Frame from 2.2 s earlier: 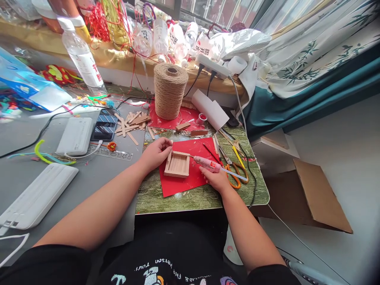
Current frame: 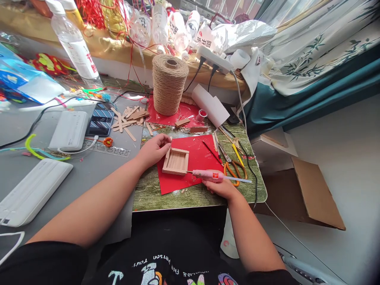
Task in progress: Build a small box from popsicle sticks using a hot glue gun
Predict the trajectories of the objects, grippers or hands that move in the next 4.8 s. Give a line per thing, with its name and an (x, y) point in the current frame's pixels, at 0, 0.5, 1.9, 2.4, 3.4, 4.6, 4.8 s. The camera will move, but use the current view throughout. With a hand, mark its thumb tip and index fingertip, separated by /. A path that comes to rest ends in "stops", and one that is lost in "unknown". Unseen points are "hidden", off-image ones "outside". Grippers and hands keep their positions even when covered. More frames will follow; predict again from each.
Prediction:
pink hot glue gun: (212, 176) (212, 174) (218, 161) stops
short wooden popsicle stick: (168, 154) (168, 153) (174, 148) (182, 158) (187, 161) hidden hidden
left hand: (171, 145)/(171, 143) (171, 145)/(171, 143) (178, 149)/(174, 141) (183, 156)/(179, 158) (176, 174)/(182, 148) stops
right hand: (202, 182)/(199, 179) (203, 182)/(200, 177) (209, 169)/(216, 160) (186, 162)/(185, 162) (187, 160)/(195, 165) (187, 171)/(187, 152) (186, 172)/(187, 152)

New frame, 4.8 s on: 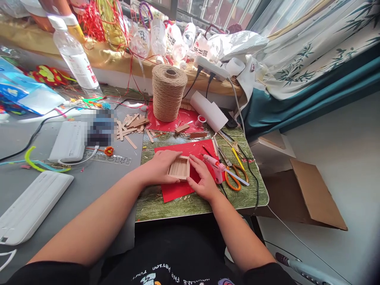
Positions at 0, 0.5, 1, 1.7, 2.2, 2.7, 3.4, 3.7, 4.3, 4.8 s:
right hand: (188, 179)/(188, 159) (187, 171)/(188, 155) (189, 171)/(190, 154) (188, 178)/(190, 156) (186, 182)/(189, 157) (187, 181)/(188, 157) (184, 185)/(193, 152) (185, 186)/(192, 155) (186, 187)/(194, 157) (187, 190)/(196, 156)

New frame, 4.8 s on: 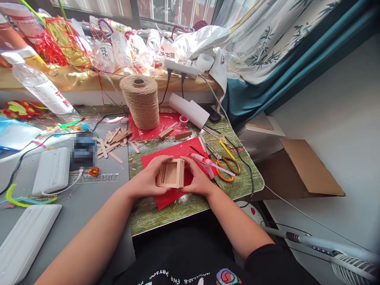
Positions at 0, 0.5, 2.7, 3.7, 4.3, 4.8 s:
pink hot glue gun: (205, 162) (205, 162) (210, 161) (178, 161) stops
short wooden popsicle stick: hidden hidden (123, 142) (158, 170) stops
left hand: (168, 187)/(173, 158) (168, 185)/(175, 156) (128, 145)/(128, 142) (157, 165)/(156, 163) stops
right hand: (177, 194)/(181, 158) (179, 190)/(181, 157) (201, 166)/(200, 162) (169, 168)/(170, 166) stops

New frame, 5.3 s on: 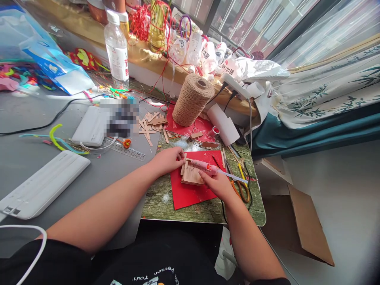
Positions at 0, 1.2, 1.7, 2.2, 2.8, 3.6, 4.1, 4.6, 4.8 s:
pink hot glue gun: (207, 167) (209, 187) (209, 186) (210, 186) (209, 186) (210, 185) (210, 187) (229, 175) (226, 172)
right hand: (199, 172)/(201, 179) (201, 191)/(195, 186) (200, 191)/(196, 187) (201, 190)/(196, 184) (201, 190)/(195, 182) (202, 190)/(197, 183) (203, 191)/(200, 189) (220, 177)/(218, 172) (220, 173)/(218, 173)

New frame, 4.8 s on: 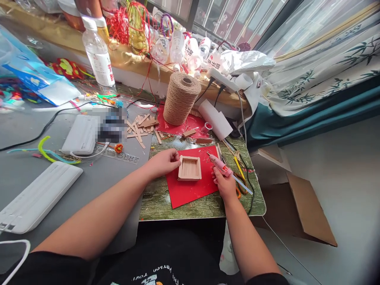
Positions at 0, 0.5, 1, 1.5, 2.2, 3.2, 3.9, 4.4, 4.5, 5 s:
left hand: (180, 164)/(176, 162) (181, 164)/(178, 163) (181, 163)/(178, 163) (182, 164)/(178, 164) (181, 164)/(179, 164) (181, 164)/(179, 164) (182, 164)/(183, 158) (181, 161)/(180, 158) (181, 160)/(180, 159) (182, 161)/(181, 156)

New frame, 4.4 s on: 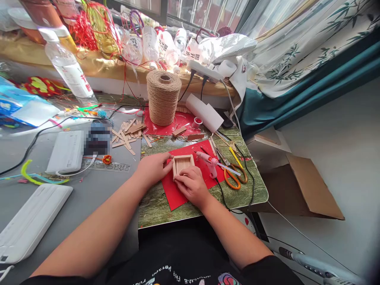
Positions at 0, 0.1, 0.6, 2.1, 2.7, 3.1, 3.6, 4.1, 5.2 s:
small popsicle stick box: (184, 166) (183, 166) (184, 166) (174, 156) (179, 154) (176, 161) (177, 169) stops
left hand: (172, 162)/(172, 159) (172, 162)/(171, 160) (173, 162)/(172, 156) (172, 168)/(168, 140) (178, 170)/(168, 140) (172, 177)/(171, 148) (170, 174)/(175, 155) stops
right hand: (177, 181)/(174, 179) (177, 181)/(174, 180) (178, 181)/(174, 180) (193, 183)/(196, 188) (179, 179)/(198, 152) (178, 176)/(192, 150) (182, 177)/(188, 158) stops

